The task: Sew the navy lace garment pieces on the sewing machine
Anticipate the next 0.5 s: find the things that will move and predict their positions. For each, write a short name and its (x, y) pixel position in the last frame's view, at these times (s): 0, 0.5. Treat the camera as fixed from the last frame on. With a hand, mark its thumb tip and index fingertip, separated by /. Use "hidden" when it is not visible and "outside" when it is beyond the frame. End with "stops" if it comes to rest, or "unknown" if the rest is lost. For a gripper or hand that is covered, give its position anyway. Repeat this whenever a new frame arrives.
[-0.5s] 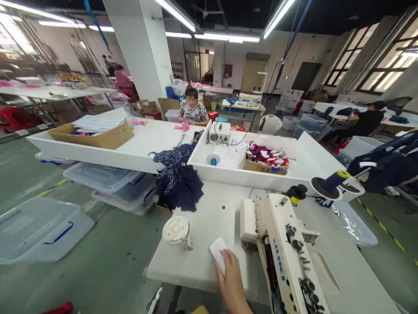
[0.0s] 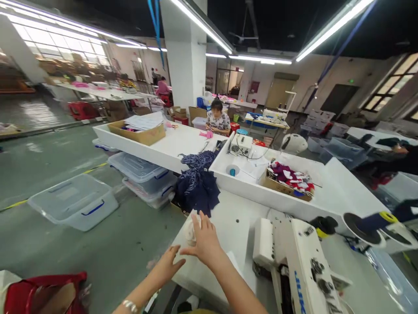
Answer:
cream mug lid: (192, 226) (215, 222)
right hand: (184, 252)/(193, 215) (204, 226)/(208, 207)

